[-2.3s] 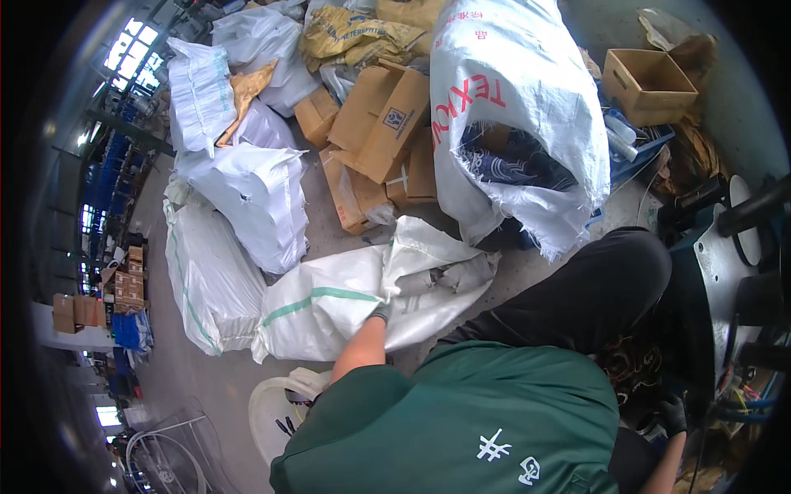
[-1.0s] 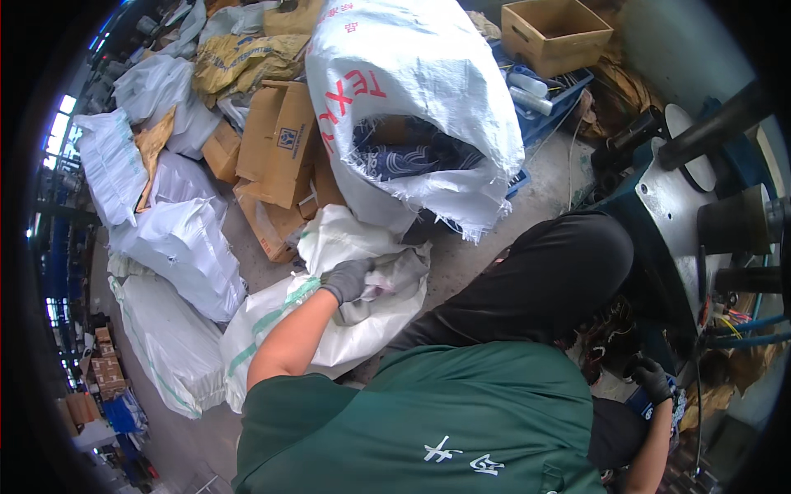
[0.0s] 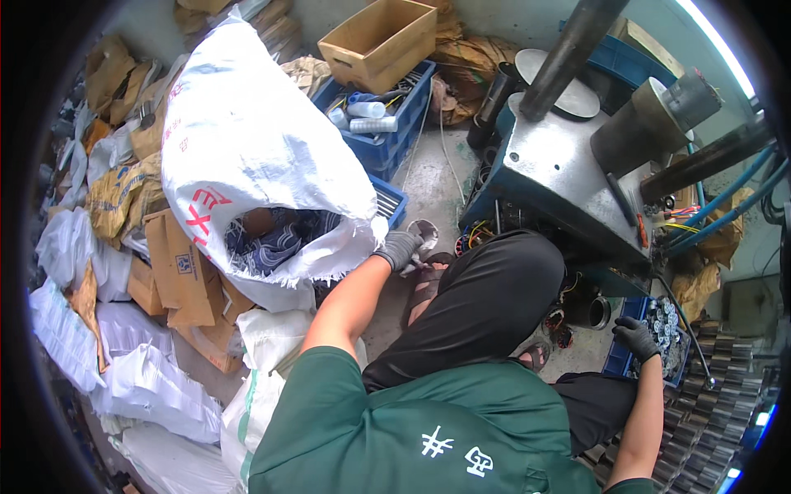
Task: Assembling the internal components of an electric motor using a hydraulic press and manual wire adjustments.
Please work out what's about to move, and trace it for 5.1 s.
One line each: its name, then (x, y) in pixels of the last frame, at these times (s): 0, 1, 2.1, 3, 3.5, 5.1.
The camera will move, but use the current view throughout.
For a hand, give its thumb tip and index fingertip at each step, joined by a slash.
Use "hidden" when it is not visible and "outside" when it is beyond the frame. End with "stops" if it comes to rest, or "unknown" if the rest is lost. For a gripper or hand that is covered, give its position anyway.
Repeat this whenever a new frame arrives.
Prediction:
white woven sack with green stripe: (269, 377) (277, 428) (278, 396) (274, 404) (268, 377) (268, 406)
grey-white rag: (414, 262) (363, 178) (412, 175) (418, 190) (414, 183) (423, 150)
blue patterned cloth: hidden hidden (285, 371) (307, 361) (368, 305) (398, 214)
shiny steel motor housing: (423, 233) hidden (377, 254) stops
shiny steel motor housing: hidden hidden hidden hidden (393, 265) (349, 303)
left hand: (412, 249)/(416, 245) (307, 358)/(301, 355) (310, 373)/(290, 375) (287, 362)/(280, 339) (361, 312)/(360, 304) (316, 359)/(309, 348)
right hand: (617, 330)/(615, 323) (333, 195)/(321, 169) (386, 179)/(384, 164) (401, 194)/(401, 176) (404, 193)/(409, 172) (404, 187)/(407, 158)

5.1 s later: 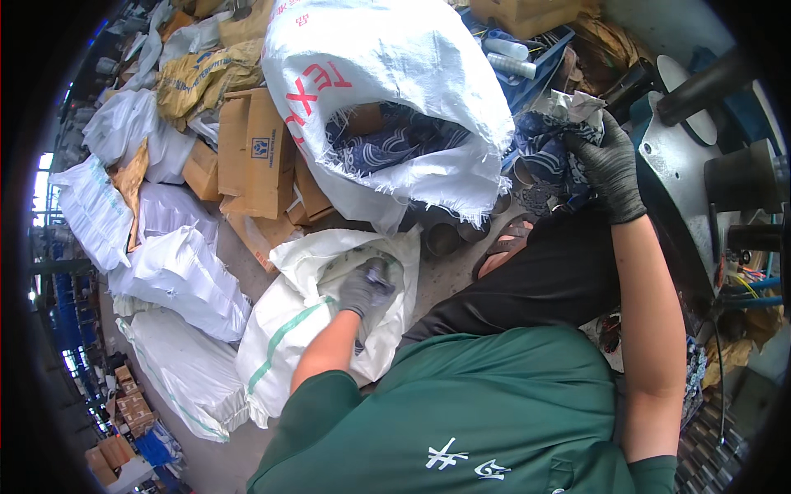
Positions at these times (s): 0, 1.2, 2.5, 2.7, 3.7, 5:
white woven sack with green stripe: (319, 311) (332, 302) (402, 314) stops
large white sack with red lettering: (389, 99) (389, 99) (389, 99) (389, 99) (432, 17) hidden
grey-white rag: (576, 111) (590, 114) (584, 124) (577, 107) (411, 107) hidden
blue patterned cloth: (550, 158) (565, 164) (571, 189) (551, 179) (435, 139) hidden
blue patterned cloth: (374, 274) (336, 322) (428, 255) (493, 151) (418, 143) hidden
shiny steel motor housing: hidden (461, 272) (461, 272) (461, 272) (461, 272) (426, 245)
left hand: (380, 277)/(376, 264) (339, 337)/(314, 318) (409, 233)/(421, 224) (476, 168)/(474, 134) (427, 107)/(420, 100) (440, 251)/(444, 229)
right hand: (565, 136)/(572, 111) (579, 144)/(584, 113) (586, 157)/(591, 119) (569, 142)/(565, 115) (506, 131)/(516, 96) (634, 136)/(635, 125)

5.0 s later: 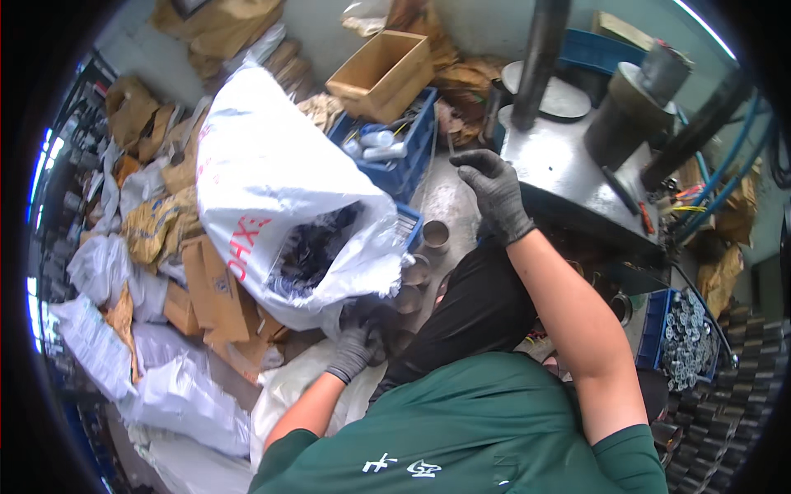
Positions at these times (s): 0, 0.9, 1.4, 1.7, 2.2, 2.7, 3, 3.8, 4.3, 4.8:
shiny steel motor housing: (371, 336) (422, 234) (543, 66) (650, 42) (657, 19) (653, 21) (654, 24) (641, 29) (649, 28) (649, 33)
press lever with ball knob: (707, 315) (717, 310) (721, 271) (723, 273) (725, 280) (728, 289) (726, 297) (691, 318) stops
left hand: (376, 337)/(372, 318) (415, 225)/(416, 211) (542, 56)/(558, 60) (673, 66)/(657, 33) (682, 39)/(655, 2) (680, 32)/(647, 5) (678, 38)/(648, 10) (652, 65)/(634, 39) (659, 72)/(640, 42) (668, 81)/(645, 43)
right hand: (462, 170)/(459, 160) (725, 337)/(738, 331) (756, 267)/(774, 269) (754, 269)/(775, 274) (756, 275)/(761, 270) (758, 277)/(753, 278) (752, 290)/(751, 287) (671, 377)/(671, 370) (673, 369)/(675, 372) (677, 368)/(679, 373)

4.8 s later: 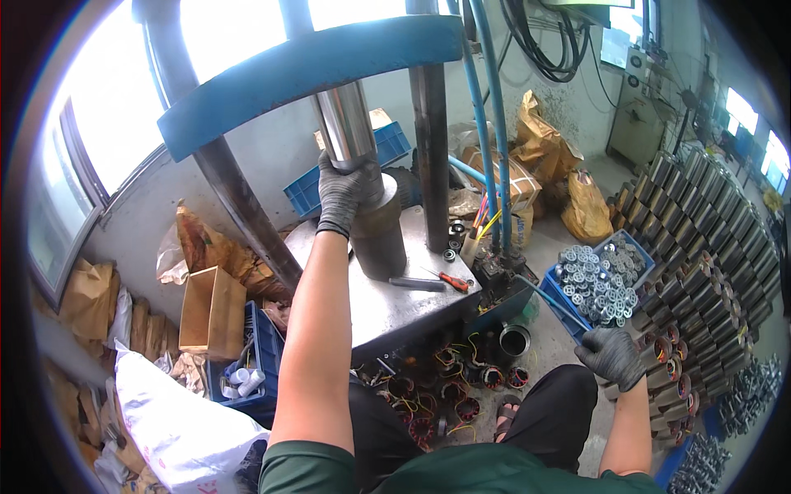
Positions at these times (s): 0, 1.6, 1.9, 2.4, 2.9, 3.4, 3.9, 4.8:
shiny steel motor housing: (345, 126) (347, 137) (349, 137) (351, 143) (352, 148) (354, 156) (356, 161) (359, 163)
right hand: (581, 351)/(589, 349) (581, 315)/(581, 278) (579, 352)/(584, 345) (579, 353)/(590, 354) (581, 351)/(589, 350) (579, 351)/(590, 350) (588, 346)/(584, 339) (596, 336)/(589, 330)

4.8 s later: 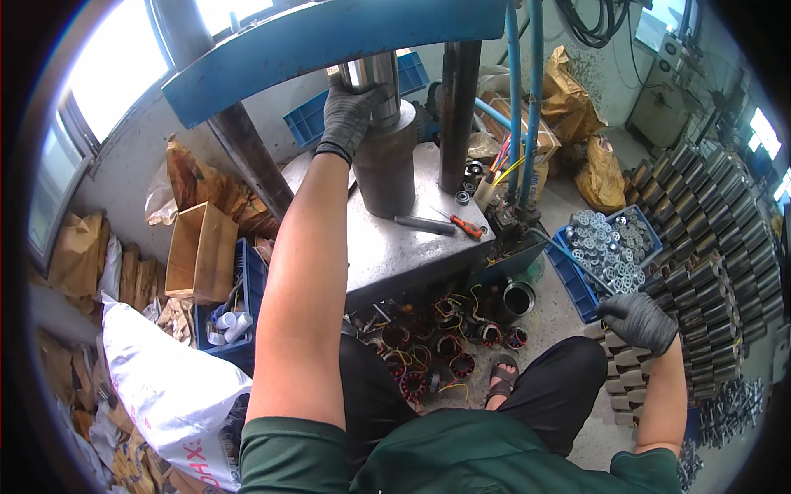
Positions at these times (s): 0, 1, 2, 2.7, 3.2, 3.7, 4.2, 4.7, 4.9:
shiny steel motor housing: (372, 86) (370, 89) (373, 90) (343, 113) (361, 220) (389, 229) (353, 213) (363, 215) (378, 215)
short grey steel sleeve: hidden hidden hidden hidden hidden (443, 251) (428, 252) (403, 105) (386, 97)
press lever with ball knob: (573, 261) (571, 256) (582, 223) (593, 200) (592, 250) stops
left hand: (389, 89)/(358, 79) (391, 89)/(360, 78) (391, 90)/(358, 73) (360, 137)/(327, 107) (352, 221)/(368, 210) (387, 224)/(409, 221) (367, 216)/(365, 206) (372, 218)/(375, 205) (393, 221)/(382, 201)
right hand: (612, 309)/(605, 301) (611, 308)/(602, 300) (628, 185)/(628, 173) (601, 115)/(596, 107) (601, 163)/(624, 144) (450, 276)/(455, 218) (438, 281)/(446, 223) (390, 136)/(425, 100) (370, 123)/(402, 99)

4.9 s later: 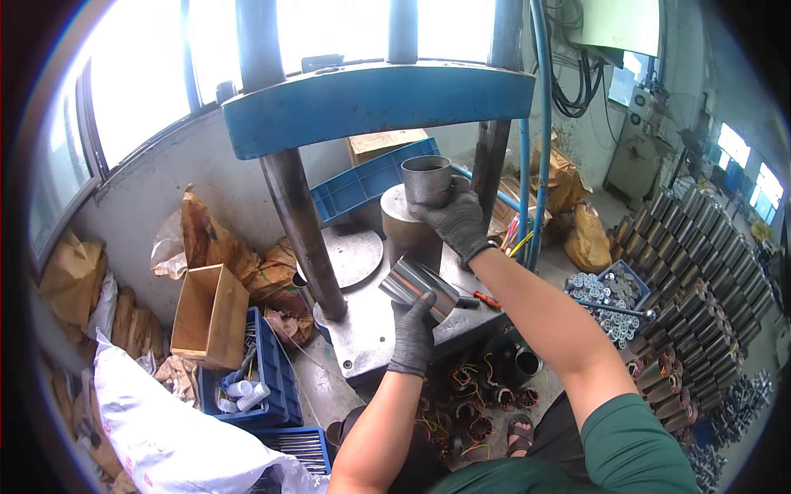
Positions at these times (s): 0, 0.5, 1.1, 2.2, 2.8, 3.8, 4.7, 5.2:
shiny steel motor housing: (419, 290) (445, 290) (552, 357) (618, 468) (634, 462) hidden hidden hidden
wound stator with coloured wires: hidden (444, 274) (558, 350) (623, 468) (638, 462) hidden hidden hidden
wound stator with coloured wires: hidden hidden hidden hidden hidden (400, 409) (510, 345) (527, 330)
left hand: (431, 295)/(415, 277) (461, 317)/(433, 278) (484, 378)/(490, 342) (429, 384)/(425, 381) (435, 390)/(444, 383) (403, 439)/(405, 431) (480, 332)/(468, 330) (516, 357)/(513, 305)
right hand: (411, 205)/(435, 185) (443, 244)/(453, 218) (563, 356)/(552, 346) (616, 470)/(612, 470) (622, 455)/(615, 457) (500, 396)/(491, 385) (512, 318)/(486, 334) (543, 297)/(503, 297)

